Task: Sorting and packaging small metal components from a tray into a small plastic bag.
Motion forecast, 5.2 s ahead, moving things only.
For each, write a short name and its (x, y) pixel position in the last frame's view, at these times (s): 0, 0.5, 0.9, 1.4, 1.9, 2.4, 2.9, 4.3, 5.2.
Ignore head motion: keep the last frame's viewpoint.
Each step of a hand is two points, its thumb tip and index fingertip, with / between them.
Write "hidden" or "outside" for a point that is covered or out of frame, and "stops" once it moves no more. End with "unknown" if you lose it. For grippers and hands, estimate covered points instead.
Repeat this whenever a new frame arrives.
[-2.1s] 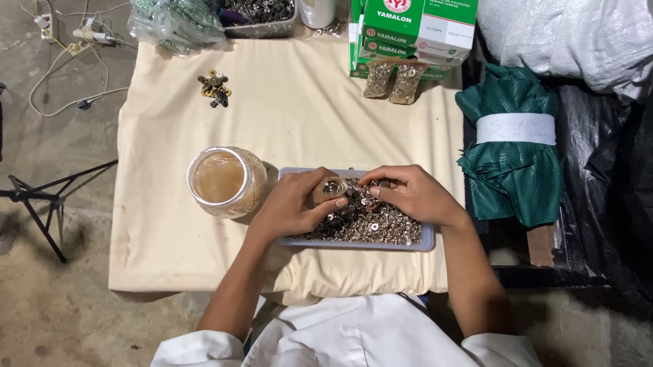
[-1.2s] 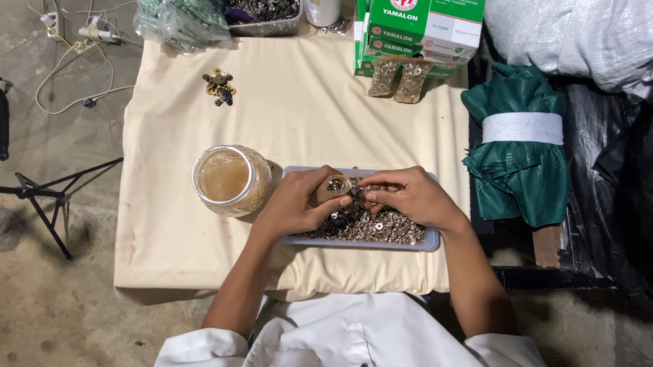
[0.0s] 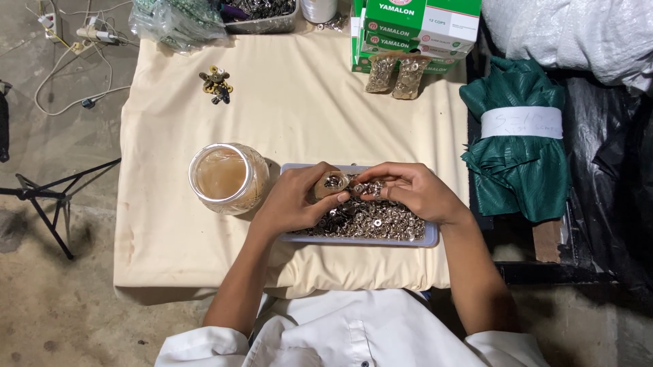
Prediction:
small plastic bag of metal components: (331, 185) (330, 184) (331, 184) (330, 182) (323, 178) (328, 171) (331, 173) (338, 185) (336, 192)
handful of small metal components: (369, 188) (372, 190) (372, 189) (377, 191) (383, 192) (381, 190) (382, 192) hidden hidden
left hand: (345, 196)/(343, 178) (346, 197)/(342, 180) (346, 197)/(342, 178) (345, 198)/(338, 176) (341, 192)/(333, 172) (336, 189)/(334, 157) (340, 189)/(343, 158) (345, 199)/(350, 177) (347, 204)/(356, 183)
right hand: (381, 194)/(359, 179) (384, 185)/(359, 179) (367, 192)/(355, 183) (385, 225)/(379, 195) (374, 200)/(358, 185) (385, 177)/(366, 174) (368, 199)/(356, 188) (359, 193)/(355, 186) (354, 203)/(340, 187)

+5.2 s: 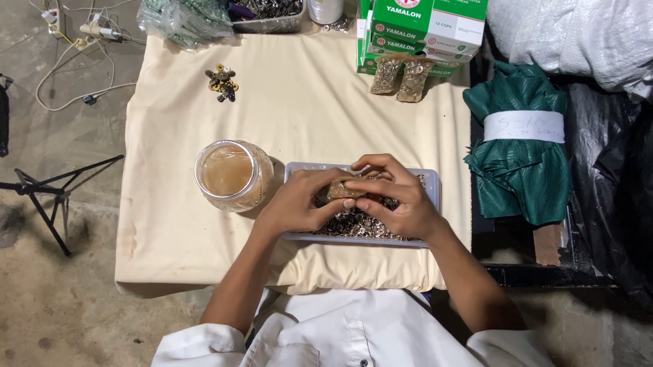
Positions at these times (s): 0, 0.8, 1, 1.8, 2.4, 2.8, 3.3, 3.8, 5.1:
small plastic bag of metal components: (342, 191) (344, 191) (344, 191) (347, 188) (350, 186) (353, 186) (355, 187) (355, 190) (359, 194)
left hand: (353, 202)/(362, 182) (353, 199)/(363, 184) (353, 201)/(363, 186) (354, 196)/(361, 188) (354, 188)/(361, 182) stops
right hand: (359, 201)/(347, 185) (358, 196)/(358, 190) (359, 200)/(357, 196) (361, 194)/(362, 189) (362, 188)/(362, 184) (363, 193)/(364, 192) (365, 187)/(366, 186) stops

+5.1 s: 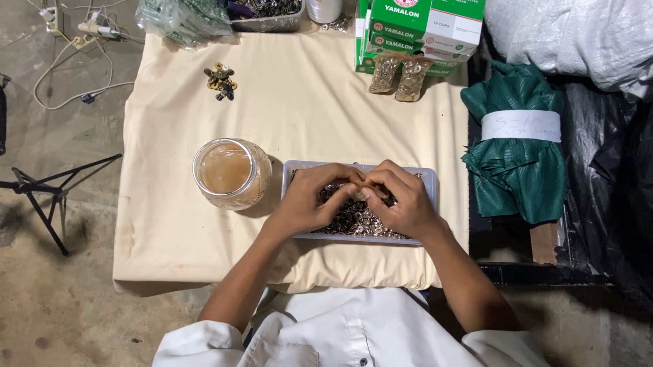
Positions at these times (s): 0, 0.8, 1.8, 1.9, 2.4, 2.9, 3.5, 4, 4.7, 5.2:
small plastic bag of metal components: (357, 191) (357, 187) (426, 99) (431, 91) (434, 84) stops
small empty translucent plastic bag: hidden hidden hidden hidden hidden hidden hidden hidden (216, 165) (330, 199)
left hand: (355, 187)/(361, 183) (351, 186)/(358, 183) (343, 196)/(353, 192) (329, 199)/(350, 188) (343, 205)/(346, 199) (339, 204)/(349, 190) (293, 201)/(318, 184) (229, 175)/(214, 156) (221, 160)/(218, 160) (305, 199)/(306, 189)
right hand: (365, 187)/(364, 185) (364, 184)/(369, 185) (445, 86)/(444, 85) (449, 79)/(446, 80) (453, 87)/(462, 67) (375, 188)/(364, 180) (379, 187)/(374, 182) (378, 186)/(374, 181) (377, 186)/(373, 181) (373, 216)/(365, 180)

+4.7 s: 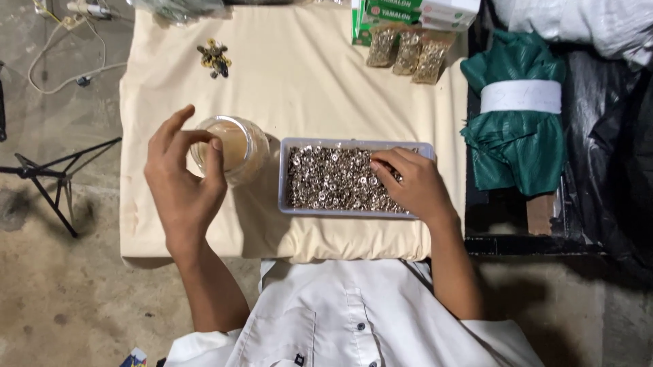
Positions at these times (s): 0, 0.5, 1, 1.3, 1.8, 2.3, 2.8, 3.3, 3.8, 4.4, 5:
small empty translucent plastic bag: (211, 146) (324, 176) (350, 161) (359, 155) (364, 175) (353, 172) (365, 184) (356, 176) (353, 175) (359, 175) (360, 172)
left hand: (216, 141)/(213, 141) (299, 177)/(300, 167) (318, 155)/(314, 141) (340, 166)/(333, 153) (361, 190)/(360, 190) (370, 202)/(363, 167) (376, 200)/(377, 162) (369, 194)/(365, 158) (366, 194)/(361, 156) (361, 193)/(360, 160) (369, 188)/(371, 155)
right hand: (372, 163)/(368, 158) (366, 192)/(359, 157) (382, 167)/(376, 163) (376, 164)/(375, 161) (359, 184)/(369, 188) (366, 181)/(373, 174) (379, 181)/(389, 179) (381, 166)/(382, 174) (374, 187)/(363, 180) (363, 186)/(353, 180) (365, 186)/(357, 179)

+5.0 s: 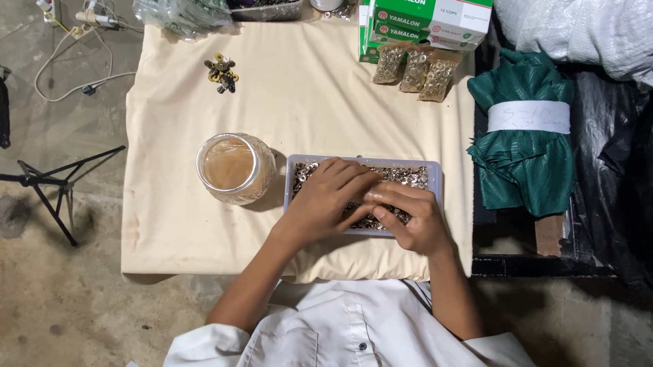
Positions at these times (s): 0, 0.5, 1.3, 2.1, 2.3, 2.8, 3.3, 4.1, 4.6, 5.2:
small empty translucent plastic bag: (367, 193) (355, 185) stops
left hand: (376, 209)/(379, 176) (364, 201)/(364, 169) (366, 199)/(363, 167) (366, 198)/(362, 164) (364, 196)/(360, 165) (365, 197)/(362, 165) (365, 198)/(361, 165) (361, 194)/(357, 160) (362, 194)/(359, 162) (364, 197)/(362, 165)
right hand: (373, 208)/(365, 200) (406, 192)/(398, 178) (376, 189)/(368, 176) (391, 176)/(376, 167) (391, 177)/(377, 172) (387, 180)/(383, 170) (386, 184)/(387, 172) (365, 200)/(364, 194) (383, 185)/(377, 168) (392, 183)/(383, 182)

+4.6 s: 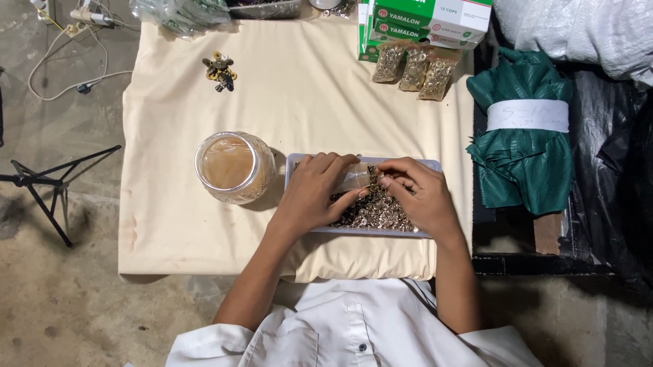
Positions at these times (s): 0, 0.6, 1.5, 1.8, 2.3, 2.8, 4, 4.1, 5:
right hand: (383, 182)/(378, 165) (393, 180)/(385, 179) (381, 190)/(368, 183) (381, 192)/(369, 186) (383, 189)/(377, 183) (382, 188)/(374, 184) (367, 195)/(355, 177) (366, 197)/(355, 182) (381, 185)/(370, 176)

